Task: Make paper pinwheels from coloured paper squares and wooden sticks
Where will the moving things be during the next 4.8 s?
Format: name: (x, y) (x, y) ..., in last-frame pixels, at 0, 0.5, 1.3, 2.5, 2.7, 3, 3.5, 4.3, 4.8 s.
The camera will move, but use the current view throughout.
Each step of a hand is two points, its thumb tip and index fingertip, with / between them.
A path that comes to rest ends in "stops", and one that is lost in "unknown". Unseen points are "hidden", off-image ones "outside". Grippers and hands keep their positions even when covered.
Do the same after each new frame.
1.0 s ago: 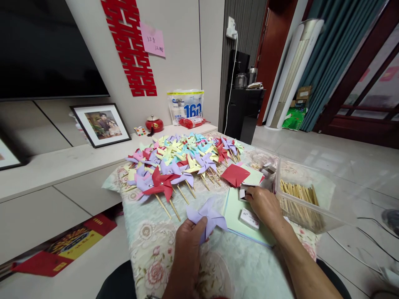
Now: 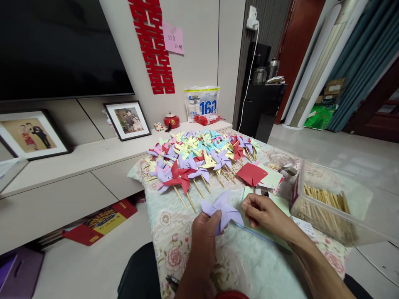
purple paper pinwheel: (222, 211) (218, 210) (212, 207) (215, 207) (216, 208) (216, 208) (217, 208) (219, 208) (220, 209)
small metal thumbtack: hidden hidden hidden hidden hidden (230, 220) (229, 216) (227, 213) (226, 213)
left hand: (223, 210)/(224, 209) (219, 208)/(219, 210) (215, 207)/(214, 208) (220, 209)/(220, 207) (221, 209)/(220, 208) (221, 209)/(220, 207) (221, 209)/(220, 205) (224, 210)/(223, 209) (226, 212)/(225, 210)
right hand: (239, 208)/(246, 213) (240, 213)/(241, 213) (248, 237)/(244, 242) (228, 220)/(226, 225) (227, 220)/(226, 221) (228, 222)/(229, 220) (231, 220)/(230, 216) (229, 211)/(229, 217) (226, 211)/(227, 216)

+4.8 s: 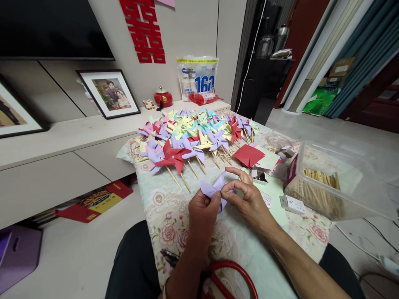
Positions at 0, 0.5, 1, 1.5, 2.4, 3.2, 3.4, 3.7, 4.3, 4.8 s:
purple paper pinwheel: (215, 189) (215, 189) (215, 189) (215, 189) (219, 190) (220, 191) (220, 191) stops
right hand: (221, 191)/(222, 195) (223, 190)/(224, 196) (223, 191)/(224, 195) (223, 191)/(224, 196) (222, 191)/(232, 163) (223, 191)/(228, 166) (223, 191)/(227, 167) (223, 192)/(226, 169) stops

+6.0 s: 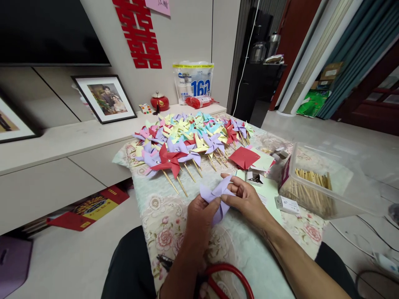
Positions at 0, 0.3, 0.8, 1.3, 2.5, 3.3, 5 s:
purple paper pinwheel: (218, 198) (215, 196) (210, 192) (210, 193) (220, 196) (212, 194) (213, 194)
left hand: (224, 197)/(222, 189) (221, 195)/(216, 187) (215, 192)/(213, 189) (216, 193)/(213, 185) (215, 202)/(218, 201) (219, 193)/(215, 188) (215, 193)/(212, 189)
right hand: (222, 197)/(221, 175) (220, 197)/(219, 176) (223, 193)/(218, 185) (222, 193)/(215, 189) (219, 195)/(230, 201) (224, 187)/(222, 179) (289, 182)/(293, 186)

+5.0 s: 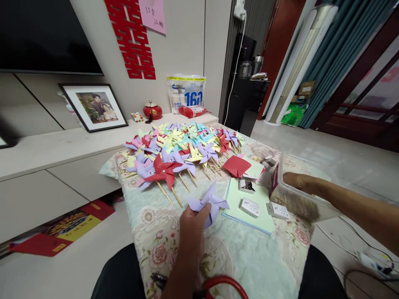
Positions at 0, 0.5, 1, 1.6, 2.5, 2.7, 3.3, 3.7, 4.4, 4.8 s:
purple paper pinwheel: (208, 203) (207, 202) (202, 201) (215, 204) (225, 238) (221, 236) (221, 240) (223, 244) (229, 216) (230, 216)
wooden stick: hidden (299, 141) (212, 225) (211, 219) (208, 210) (210, 210) (212, 207) (208, 210) (217, 204) (218, 204)
left hand: (211, 202)/(207, 199) (209, 200)/(206, 196) (208, 200)/(204, 198) (219, 208)/(216, 200) (196, 202)/(209, 199) (195, 202)/(208, 200) (196, 199)/(201, 199) (208, 200)/(206, 196) (216, 207)/(216, 203) (218, 209)/(219, 205)
right hand: (278, 189)/(282, 192) (286, 156)/(285, 158) (213, 224)/(216, 226) (216, 208)/(218, 204) (223, 241)/(220, 234) (220, 240)/(219, 233) (219, 245)/(218, 238) (220, 247)/(220, 244) (226, 207)/(221, 211) (227, 207)/(221, 210)

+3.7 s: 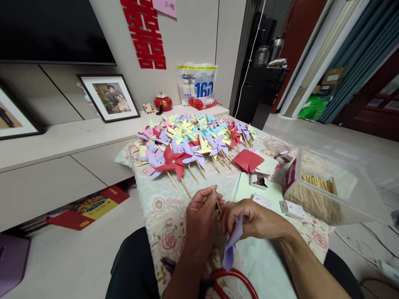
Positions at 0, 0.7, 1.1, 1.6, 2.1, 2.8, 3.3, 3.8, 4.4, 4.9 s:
purple paper pinwheel: (234, 239) (242, 212) (242, 211) (240, 212) (238, 210) (234, 210) (237, 208) (237, 207) (240, 209) (221, 191)
wooden stick: (218, 203) (229, 198) (230, 198) (229, 199) (229, 199) (229, 199) hidden hidden hidden hidden
left hand: (218, 193)/(216, 189) (227, 201)/(227, 196) (229, 203)/(230, 199) (228, 203)/(229, 199) (227, 202)/(229, 201) (225, 204)/(229, 201) (224, 205)/(228, 202) (224, 206)/(231, 203) (225, 207)/(233, 204) (225, 202)/(221, 202)
right hand: (231, 241)/(230, 238) (238, 201)/(232, 205) (240, 201)/(233, 205) (238, 201)/(231, 205) (239, 201)/(232, 205) (239, 199)/(233, 205) (235, 200)/(227, 199) (238, 198)/(229, 199) (242, 198)/(232, 202) (241, 189)/(240, 171)

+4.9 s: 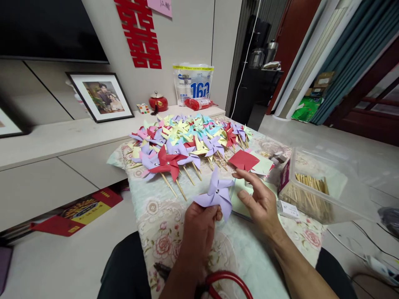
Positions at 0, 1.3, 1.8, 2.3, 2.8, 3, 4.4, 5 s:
purple paper pinwheel: (216, 193) (208, 189) (211, 190) (215, 195) (219, 194) (225, 192) (195, 185) (212, 168)
wooden stick: hidden (215, 216) (218, 220) (222, 223) (220, 222) (219, 228) (209, 204) (222, 183)
small metal thumbtack: (217, 193) (208, 189) (212, 190) hidden hidden hidden (195, 184) (213, 168)
left hand: (221, 204)/(217, 204) (218, 199)/(214, 196) (220, 200)/(215, 192) (225, 206)/(218, 197) (226, 204)/(219, 197) (229, 206)/(222, 199) (210, 194)/(207, 194) (216, 201)/(212, 196)
right hand: (237, 190)/(235, 173) (223, 197)/(219, 190) (225, 197)/(224, 185) (220, 201)/(219, 191) (224, 198)/(223, 189) (228, 194)/(228, 183) (214, 217)/(217, 220) (224, 192)/(228, 196)

